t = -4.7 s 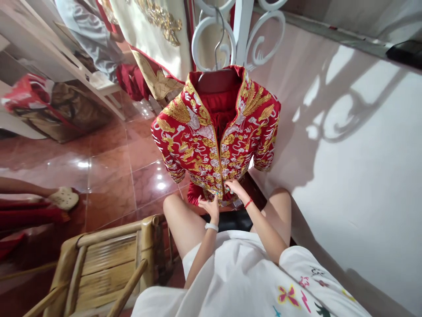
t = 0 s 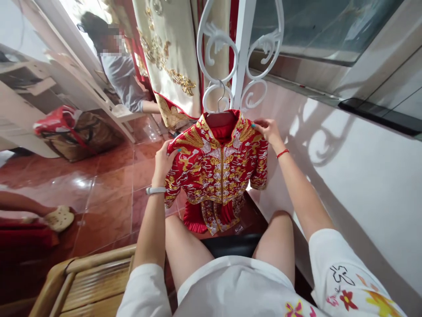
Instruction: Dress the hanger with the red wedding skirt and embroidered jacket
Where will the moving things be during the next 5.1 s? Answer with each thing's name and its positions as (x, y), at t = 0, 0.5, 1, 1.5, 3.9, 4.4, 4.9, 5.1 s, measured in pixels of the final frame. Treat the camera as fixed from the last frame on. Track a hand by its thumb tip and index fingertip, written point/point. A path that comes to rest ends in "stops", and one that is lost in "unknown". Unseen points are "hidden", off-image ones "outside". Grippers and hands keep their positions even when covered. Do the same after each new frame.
red embroidered jacket: (216, 161) (218, 170) (217, 167) (213, 161) outside stops
red pleated wedding skirt: (212, 217) (212, 217) (212, 217) (212, 217) (215, 181) stops
left hand: (178, 148)/(175, 139) (211, 152)/(222, 142) (212, 154)/(218, 155) (198, 164)/(187, 148) unknown
right hand: (252, 122)/(251, 123) (220, 149)/(224, 151) (224, 177)/(226, 185) (236, 182)/(250, 172) (232, 193)/(232, 181) (226, 190)/(228, 195) (274, 204)/(270, 205) (226, 172)/(224, 176)

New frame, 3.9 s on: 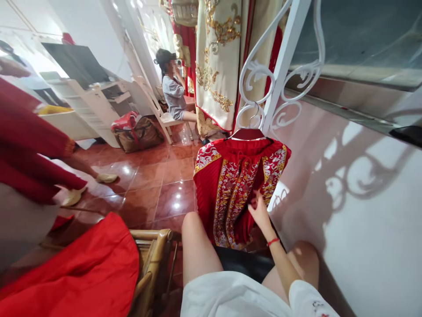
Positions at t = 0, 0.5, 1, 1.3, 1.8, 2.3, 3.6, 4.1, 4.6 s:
red pleated wedding skirt: (236, 189) (235, 192) (235, 190) (237, 190) (236, 187) (237, 188) (241, 217) (244, 224) (240, 227)
right hand: (251, 206)/(252, 193) (245, 200)/(246, 207) (296, 230)/(291, 229) (248, 183)/(245, 187) (243, 186)/(244, 192) (247, 180)/(247, 187) (281, 199)/(278, 197) (289, 218)/(280, 206) (292, 233)/(277, 223)

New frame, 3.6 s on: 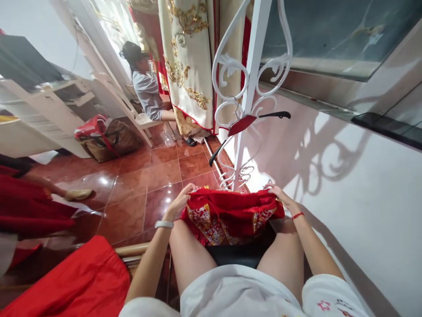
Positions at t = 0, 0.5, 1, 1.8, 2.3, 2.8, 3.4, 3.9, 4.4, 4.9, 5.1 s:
red pleated wedding skirt: (231, 216) (234, 221) (231, 226) (230, 219) (225, 198) (228, 193) (232, 196) (237, 189) (236, 189) (227, 189) (226, 190)
dark red clothes hanger: (242, 124) (242, 124) (242, 124) (242, 124) (242, 124) (233, 131) stops
left hand: (191, 199)/(199, 193) (205, 225)/(206, 211) (184, 228)/(193, 210) (191, 205)/(196, 187) (182, 171)/(187, 158) unknown
right hand: (267, 192)/(264, 189) (275, 209)/(267, 199) (279, 224)/(265, 216) (272, 217)/(260, 208) (269, 164)/(276, 147) (277, 154)/(277, 142) (283, 163)/(277, 151) (308, 151)/(293, 151) (298, 130)/(287, 130) (269, 149)/(268, 135) (264, 140)/(260, 132)

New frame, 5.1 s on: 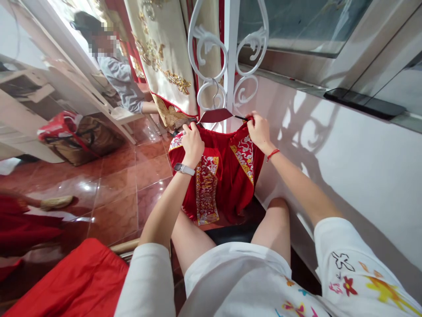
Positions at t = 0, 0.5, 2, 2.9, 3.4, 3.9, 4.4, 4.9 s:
left hand: (196, 141)/(194, 127) (208, 152)/(198, 134) unknown
right hand: (249, 122)/(244, 114) (228, 169)/(226, 161) (228, 194)/(229, 195) (228, 193)/(232, 198) (226, 188)/(231, 193) (228, 181)/(231, 186) (228, 181)/(233, 187) (226, 159)/(230, 162)

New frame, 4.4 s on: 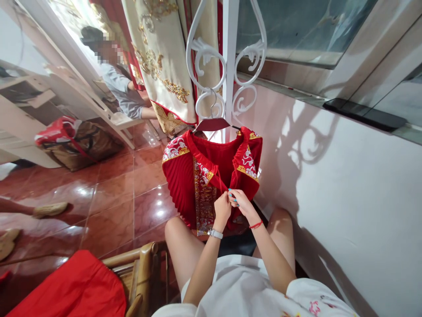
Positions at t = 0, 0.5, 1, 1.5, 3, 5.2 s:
red pleated wedding skirt: (211, 180) (212, 179) (212, 180) (212, 179) (212, 178) (223, 178)
left hand: (228, 196)/(231, 199) (225, 190)/(226, 189) (220, 181)/(219, 179) (224, 168)/(224, 164) (227, 212)/(229, 214) (196, 124)/(197, 129)
right hand: (227, 191)/(232, 197) (224, 168)/(229, 171) (228, 157)/(232, 162) (225, 160)/(224, 158) (219, 186)/(220, 190) (217, 146)/(222, 152)

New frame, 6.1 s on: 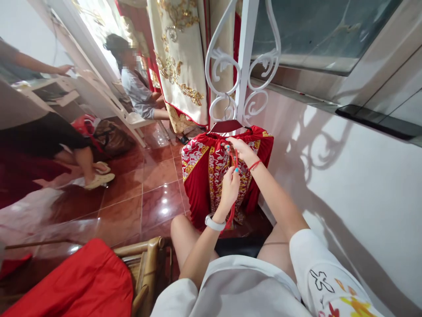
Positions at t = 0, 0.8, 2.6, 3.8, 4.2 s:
right hand: (226, 142)/(225, 145) (229, 157)/(229, 160) (241, 144)/(240, 142) (244, 148)/(241, 144) (251, 148)/(247, 147)

